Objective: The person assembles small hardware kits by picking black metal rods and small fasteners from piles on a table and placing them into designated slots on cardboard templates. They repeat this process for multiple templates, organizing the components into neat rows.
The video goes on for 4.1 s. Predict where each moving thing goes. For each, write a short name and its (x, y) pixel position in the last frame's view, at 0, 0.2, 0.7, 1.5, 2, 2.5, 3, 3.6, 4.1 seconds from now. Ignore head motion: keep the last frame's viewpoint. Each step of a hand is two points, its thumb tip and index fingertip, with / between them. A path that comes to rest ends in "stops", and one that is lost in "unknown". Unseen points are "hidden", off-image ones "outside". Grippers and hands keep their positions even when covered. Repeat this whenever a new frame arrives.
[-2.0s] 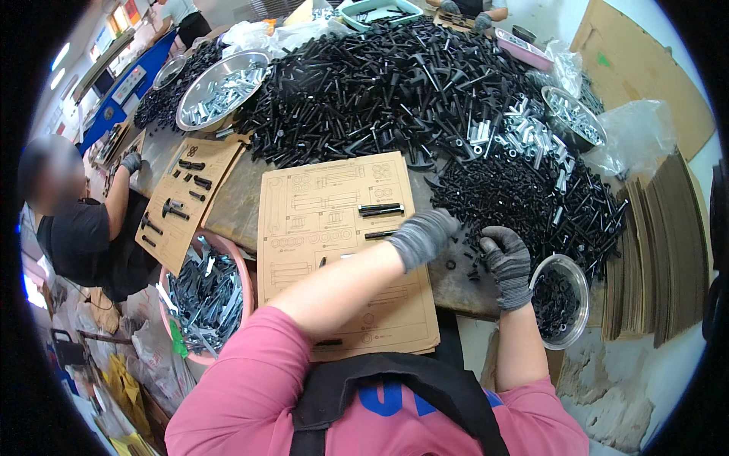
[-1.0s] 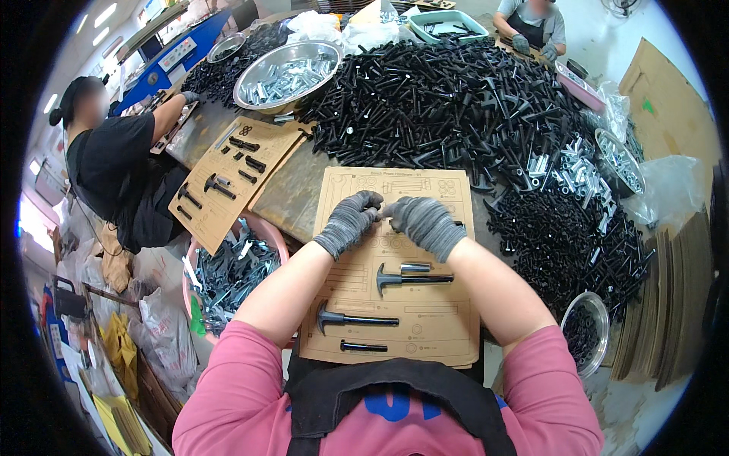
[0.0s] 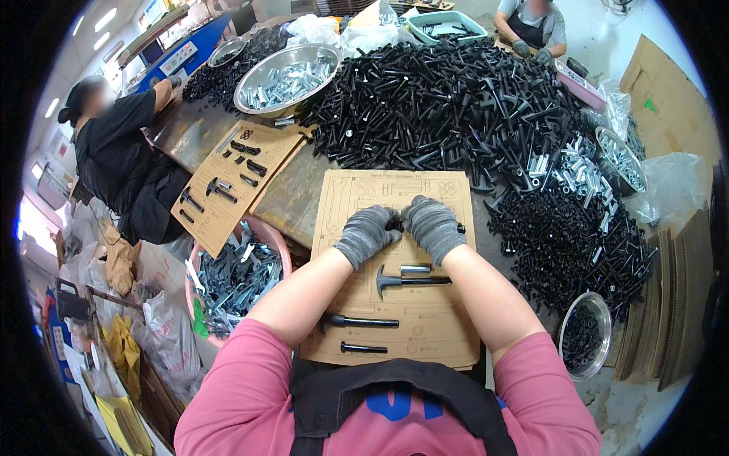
left hand: (396, 235)/(395, 221) (384, 205)/(387, 199) (399, 182)/(397, 161) (513, 268)/(513, 265) (513, 265)/(518, 257) (368, 222)/(373, 210) (358, 217)/(359, 217) (360, 225)/(353, 215) (357, 224)/(355, 212)
right hand: (409, 220)/(410, 216) (426, 211)/(426, 204) (518, 276)/(524, 261) (512, 298)/(517, 292) (515, 297)/(520, 288) (517, 288)/(522, 278) (481, 247)/(482, 238) (378, 218)/(374, 214) (365, 226)/(359, 220)

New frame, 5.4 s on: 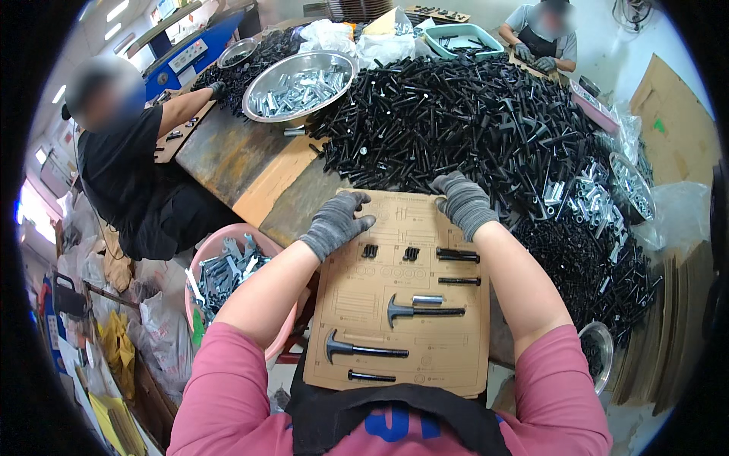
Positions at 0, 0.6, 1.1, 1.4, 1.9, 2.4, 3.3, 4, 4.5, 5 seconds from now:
pair of black bolts: hidden hidden (388, 185) (374, 226) (375, 226) (383, 231) stops
pair of black bolts: hidden hidden hidden (414, 205) (430, 217) (424, 232) stops
left hand: (372, 219)/(366, 199) (400, 184)/(401, 170) (379, 193)/(380, 180) (364, 231)/(368, 216) (364, 233)/(369, 218) (368, 236)/(380, 223) (398, 259)/(406, 240) (233, 315)/(232, 309) (228, 332)/(233, 321) (213, 328)/(216, 322)
right hand: (439, 200)/(438, 183) (442, 168)/(440, 160) (430, 146)/(427, 135) (423, 201)/(425, 191) (438, 205)/(442, 199) (431, 235)/(429, 223) (432, 254)/(427, 251) (471, 281)/(465, 271) (456, 285)/(447, 277) (440, 292)/(433, 284)

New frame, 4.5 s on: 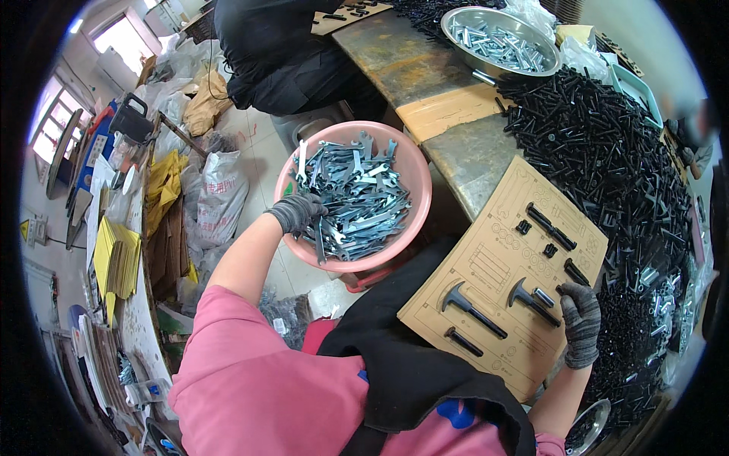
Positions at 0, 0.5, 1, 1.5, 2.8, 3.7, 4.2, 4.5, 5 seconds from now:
flat silver wrench: (320, 236) (316, 225) (429, 234) (565, 250) (518, 191) (518, 186) (511, 180) (528, 195) (528, 195)
left hand: (310, 222)/(323, 214) (301, 211)/(305, 206) (400, 216)/(415, 208) (552, 224)/(554, 210) (505, 201)/(496, 188) (506, 199)/(499, 184) (510, 191)/(514, 181) (540, 216)/(540, 193) (561, 213)/(565, 206)
right hand: (568, 300)/(567, 289) (558, 298)/(557, 288) (500, 255)/(504, 220) (552, 278)/(525, 261) (575, 419)/(588, 406) (589, 418)/(595, 412) (615, 393)/(618, 386) (608, 302)/(605, 299) (567, 216)/(563, 210)

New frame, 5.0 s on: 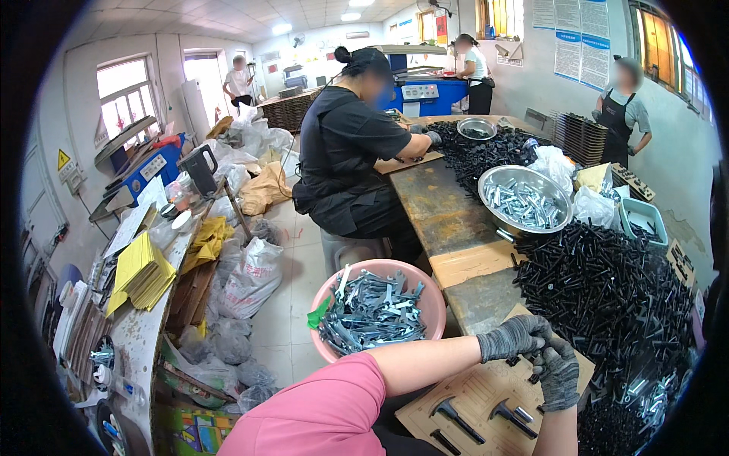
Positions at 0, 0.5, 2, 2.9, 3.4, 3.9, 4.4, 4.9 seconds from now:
printed cardboard template: (501, 393) (501, 393) (501, 393) (501, 393) (501, 393) (503, 398) (505, 391) (477, 368)
left hand: (542, 344)/(548, 339) (533, 320)/(538, 316) (525, 332)/(528, 328) (526, 326)/(528, 320) (412, 375)/(416, 362) (396, 410)/(398, 395) (401, 402)/(401, 396) (368, 337)/(370, 338)
right hand: (550, 347)/(548, 343) (550, 330)/(553, 328) (538, 340)/(537, 335) (604, 432)/(610, 425) outside (534, 452)/(542, 441) (530, 451)/(533, 438) (486, 431)/(488, 416)

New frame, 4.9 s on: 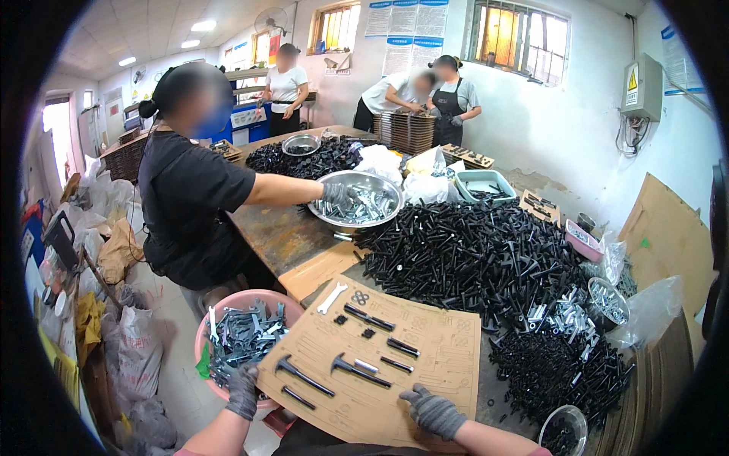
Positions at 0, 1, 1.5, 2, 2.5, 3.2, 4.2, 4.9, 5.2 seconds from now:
printed cardboard template: (367, 359) (303, 311) (288, 277) (282, 274) stops
left hand: (258, 368)/(260, 369) (252, 338)/(264, 330) (237, 294)/(239, 296) (221, 298)/(219, 296) (372, 317)/(362, 294) (418, 348)/(418, 331) stops
right hand: (411, 406)/(403, 393) (355, 363)/(349, 351) (433, 363)/(431, 352) (490, 331)/(491, 292) (476, 453)/(456, 397) (524, 377)/(539, 336) (595, 380)/(610, 350) (611, 353)/(627, 316) (511, 303)/(512, 291)

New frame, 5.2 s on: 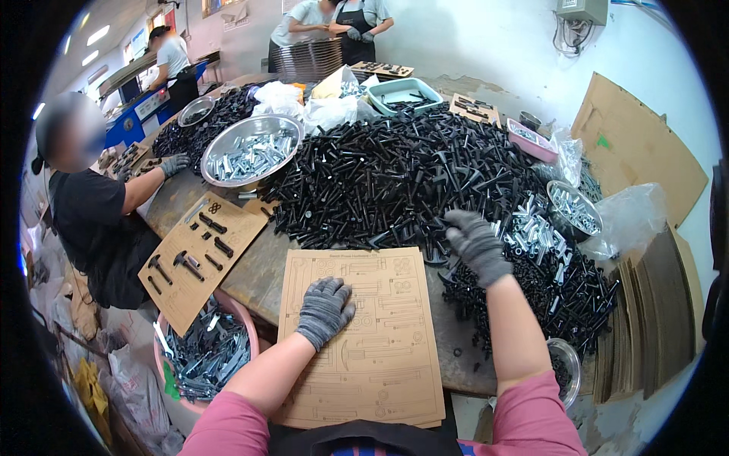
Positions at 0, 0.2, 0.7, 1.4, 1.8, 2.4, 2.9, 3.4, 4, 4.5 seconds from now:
black T-handle bolt: hidden hidden hidden hidden hidden hidden (407, 259) (384, 349) (375, 356) (374, 353)
long black T-handle bolt: (385, 238) (385, 238) (385, 238) (385, 238) (385, 238) (379, 242) (385, 248) (341, 363) (450, 328) (433, 328)
left hand: (350, 306)/(344, 290) (349, 308)/(343, 290) (350, 308)/(345, 290) (349, 308)/(344, 289) (349, 308)/(343, 290) (349, 308)/(344, 289) (350, 307)/(344, 290) (347, 309)/(346, 291) (357, 362)/(357, 354) (355, 361)/(355, 346)
right hand: (447, 232)/(446, 216) (427, 232)/(425, 225) (423, 217)/(423, 210) (397, 231)/(398, 225) (410, 232)/(405, 221) (410, 243)/(399, 234) (411, 262)/(407, 253) (377, 371)/(376, 362) (452, 357)/(455, 349) (438, 356)/(440, 349)

